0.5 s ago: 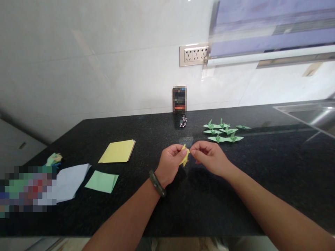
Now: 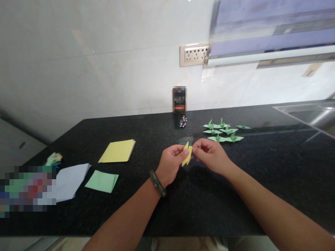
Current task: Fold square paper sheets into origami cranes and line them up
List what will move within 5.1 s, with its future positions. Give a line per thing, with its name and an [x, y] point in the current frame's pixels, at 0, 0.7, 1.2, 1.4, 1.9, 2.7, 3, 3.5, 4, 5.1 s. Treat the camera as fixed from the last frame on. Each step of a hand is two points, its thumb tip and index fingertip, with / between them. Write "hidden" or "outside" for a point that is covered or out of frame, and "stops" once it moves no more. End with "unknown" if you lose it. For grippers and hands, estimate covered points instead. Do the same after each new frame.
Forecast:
yellow origami crane: [187, 154] [188, 156] [189, 152] [187, 151] [188, 147] [190, 156] [189, 153] [188, 147] [187, 145] [189, 144]
left hand: [191, 151]/[191, 151] [193, 152]/[192, 151] [192, 151]/[190, 155] [191, 150]/[189, 156] [191, 150]/[189, 153] [191, 153]/[187, 163] [189, 152]/[188, 159] [185, 149]/[187, 153] [181, 145]/[184, 152] [180, 146]/[181, 154]
right hand: [192, 149]/[194, 153] [190, 148]/[193, 154] [192, 147]/[196, 152] [192, 146]/[196, 154] [191, 149]/[193, 153] [189, 153]/[195, 159] [190, 149]/[194, 156] [194, 145]/[196, 155] stops

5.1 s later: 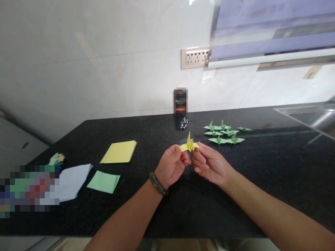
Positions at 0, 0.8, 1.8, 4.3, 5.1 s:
yellow origami crane: [190, 145] [188, 145] [195, 151] [226, 150] [226, 150]
left hand: [182, 147]/[182, 155] [182, 145]/[181, 154] [186, 150]/[184, 154] [216, 149]/[212, 150] [214, 151]/[213, 152]
right hand: [196, 144]/[200, 155] [200, 139]/[201, 150] [201, 148]/[212, 152] [230, 150]/[237, 154] [230, 150]/[237, 154]

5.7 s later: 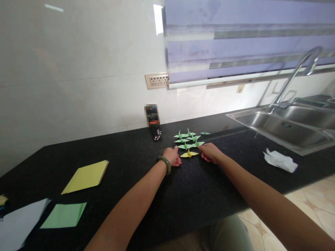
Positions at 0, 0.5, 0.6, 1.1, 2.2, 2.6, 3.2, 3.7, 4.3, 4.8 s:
yellow square paper sheet: [86, 176] [86, 176] [86, 176] [92, 175] [84, 166] [138, 160] [152, 165] [158, 162] [156, 164] [157, 165]
left hand: [176, 147]/[180, 155] [163, 157]/[163, 164] [154, 168]/[152, 174] [90, 180]/[87, 181] [81, 173]/[86, 172] [130, 167]/[129, 162] [151, 159]/[157, 153] [152, 160]/[159, 158] [157, 164]/[158, 166] [157, 165]/[156, 168]
right hand: [197, 147]/[201, 152] [198, 151]/[200, 157] [181, 158]/[185, 163] [137, 169]/[143, 171] [138, 168]/[141, 166] [143, 160]/[143, 160] [162, 172]/[154, 171] [164, 160]/[168, 161] [160, 163]/[164, 163] [162, 162]/[170, 168]

